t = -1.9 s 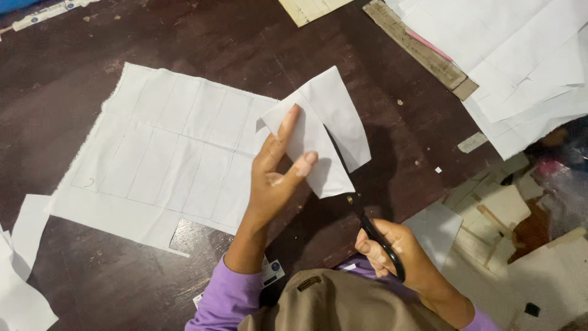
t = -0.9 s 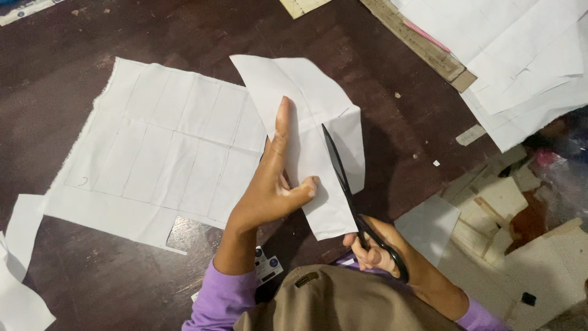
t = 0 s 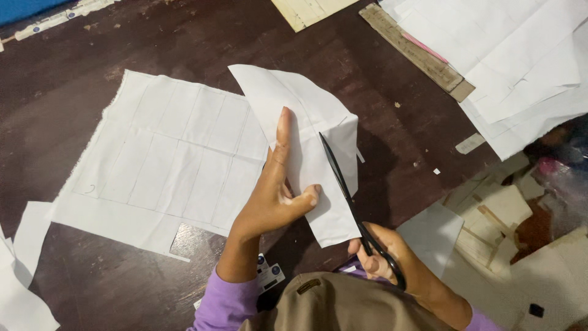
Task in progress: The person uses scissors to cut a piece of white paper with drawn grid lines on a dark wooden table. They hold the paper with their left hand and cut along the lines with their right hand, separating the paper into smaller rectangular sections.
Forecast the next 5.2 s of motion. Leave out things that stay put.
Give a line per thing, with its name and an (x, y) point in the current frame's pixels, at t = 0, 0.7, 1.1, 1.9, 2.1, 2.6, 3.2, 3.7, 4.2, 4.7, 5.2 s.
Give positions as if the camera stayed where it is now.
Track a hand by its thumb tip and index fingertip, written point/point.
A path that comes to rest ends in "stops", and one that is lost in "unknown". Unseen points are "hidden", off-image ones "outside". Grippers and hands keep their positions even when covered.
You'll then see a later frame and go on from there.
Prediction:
small white paper piece: (308, 147) (303, 144) (300, 145) (303, 142) (303, 145) (301, 145) (299, 142) (319, 148) stops
left hand: (315, 187)/(287, 116) (317, 188)/(285, 119) (318, 188)/(284, 119) (319, 173)/(289, 114) (322, 174)/(288, 114) (321, 173)/(285, 113) (320, 173)/(284, 113) (331, 182)/(296, 117) (330, 183)/(298, 119) (330, 185)/(298, 118) (334, 189)/(305, 122)
right hand: (364, 261)/(352, 249) (358, 258)/(356, 254) (357, 256)/(356, 255) (364, 267)/(345, 244) (364, 262)/(352, 252) (353, 258)/(353, 254) (351, 253)/(361, 259) (368, 261)/(352, 250) (362, 257)/(355, 252) (354, 254)/(358, 253) (356, 254)/(359, 251)

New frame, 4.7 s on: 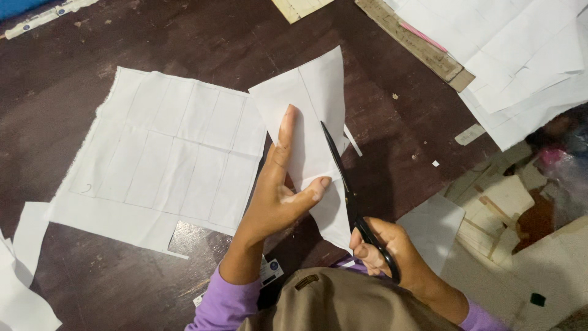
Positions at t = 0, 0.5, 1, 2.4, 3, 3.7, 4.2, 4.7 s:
black scissors: (352, 200) (355, 199) (359, 197) (367, 194) (357, 181) (420, 154) (447, 163) (412, 151)
small white paper piece: (311, 141) (315, 140) (322, 146) (333, 152) (327, 149) (313, 141) (359, 148) outside
left hand: (325, 180)/(291, 113) (329, 184)/(298, 116) (338, 191)/(310, 120) (345, 204)/(334, 135) (340, 195)/(326, 130) (366, 170)/(323, 139) (369, 154)/(361, 159) outside
right hand: (353, 249)/(356, 248) (354, 249)/(358, 246) (362, 250)/(358, 243) (366, 246)/(361, 239) (352, 216)/(356, 225) (431, 179)/(406, 189) (460, 193)/(429, 202) (423, 176)/(403, 187)

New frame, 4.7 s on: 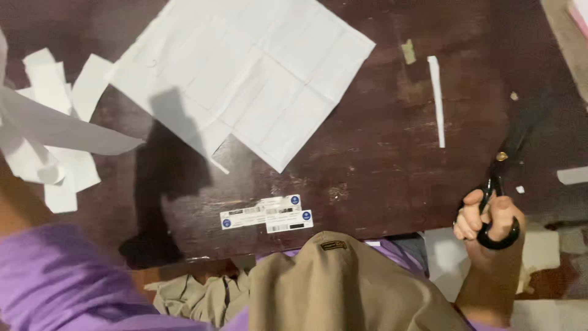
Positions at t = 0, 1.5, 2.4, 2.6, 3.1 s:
black scissors: (502, 165) (453, 194) (401, 243) (406, 242) (406, 238)
small white paper piece: (55, 129) (88, 152) hidden hidden hidden
large white sheet with grid lines: (246, 64) (329, 73) (368, 85) (370, 93) (370, 93)
left hand: (37, 53)/(27, 27) (376, 117)/(359, 80) (315, 123)/(308, 93) (319, 124)/(311, 96) (319, 127)/(300, 100)
right hand: (499, 197)/(468, 198) (475, 216)/(442, 232) (418, 283)/(406, 283) (421, 280)/(406, 270) (413, 277)/(414, 281)

